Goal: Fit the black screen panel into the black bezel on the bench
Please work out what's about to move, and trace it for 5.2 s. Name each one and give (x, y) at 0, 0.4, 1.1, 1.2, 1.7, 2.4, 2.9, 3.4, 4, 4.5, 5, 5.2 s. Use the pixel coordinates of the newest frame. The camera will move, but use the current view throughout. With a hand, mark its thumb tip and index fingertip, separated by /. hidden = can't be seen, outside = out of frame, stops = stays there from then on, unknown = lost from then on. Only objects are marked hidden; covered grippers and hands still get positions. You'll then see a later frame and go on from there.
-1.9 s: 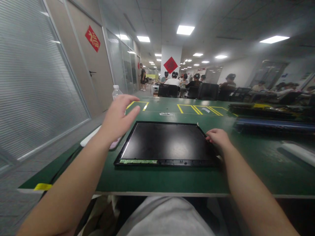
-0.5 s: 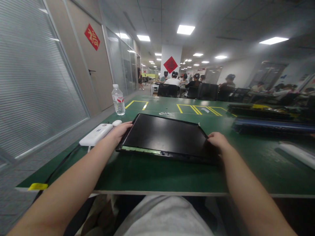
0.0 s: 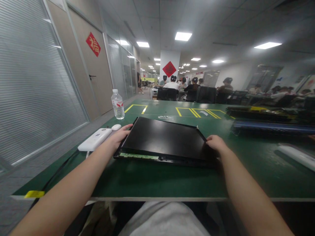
black screen panel: (166, 138) (166, 139) (167, 140) (167, 139) (166, 133) (195, 129) (216, 127) (219, 128) (216, 129) (214, 130) stops
left hand: (137, 133)/(133, 125) (139, 132)/(139, 128) (143, 134)/(136, 132) (143, 134)/(136, 132) (138, 127)/(133, 125) (139, 132)/(139, 132) (140, 144)/(141, 139) stops
right hand: (208, 145)/(205, 143) (207, 144)/(205, 142) (206, 142)/(204, 142) (205, 141)/(204, 141) (203, 131)/(202, 131) unknown

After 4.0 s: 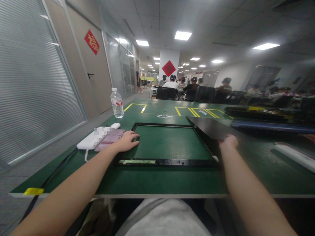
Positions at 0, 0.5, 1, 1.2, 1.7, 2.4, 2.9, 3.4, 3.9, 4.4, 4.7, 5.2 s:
black screen panel: (215, 128) (212, 129) (212, 129) (212, 129) (209, 125) (182, 120) (170, 128) (164, 129) (167, 117) (167, 133) stops
left hand: (139, 142)/(139, 137) (139, 142)/(140, 138) (139, 142)/(140, 138) (138, 142)/(139, 137) (139, 141)/(140, 136) (131, 122)/(131, 120) (130, 123)/(130, 122) (127, 121)/(126, 118) (128, 120)/(127, 115) (137, 129)/(133, 127) (140, 133)/(135, 129) (140, 133)/(136, 129)
right hand: (225, 136)/(229, 134) (223, 137)/(226, 136) (221, 137)/(225, 135) (220, 137)/(225, 135) (221, 128)/(226, 129) (217, 124)/(217, 121) (207, 128)/(206, 124) (200, 135)/(198, 130) (203, 129)/(205, 121) (201, 136)/(198, 130) (200, 136)/(198, 133) (199, 136)/(197, 135)

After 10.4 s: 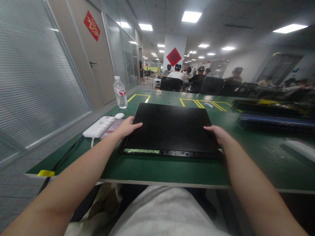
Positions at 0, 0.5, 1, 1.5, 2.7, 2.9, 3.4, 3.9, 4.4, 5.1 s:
left hand: (144, 125)/(139, 121) (144, 125)/(139, 121) (145, 126)/(138, 122) (145, 126)/(139, 122) (145, 126)/(139, 122) (145, 125)/(139, 122) (145, 126)/(139, 121) (145, 126)/(139, 121) (145, 125)/(140, 121) (135, 121)/(134, 120)
right hand: (203, 129)/(201, 128) (203, 129)/(201, 128) (203, 129)/(201, 128) (203, 129)/(201, 127) (203, 129)/(201, 127) (203, 129)/(201, 128) (203, 129)/(202, 127) (203, 129)/(202, 128) (206, 129)/(203, 125) (209, 126)/(208, 122)

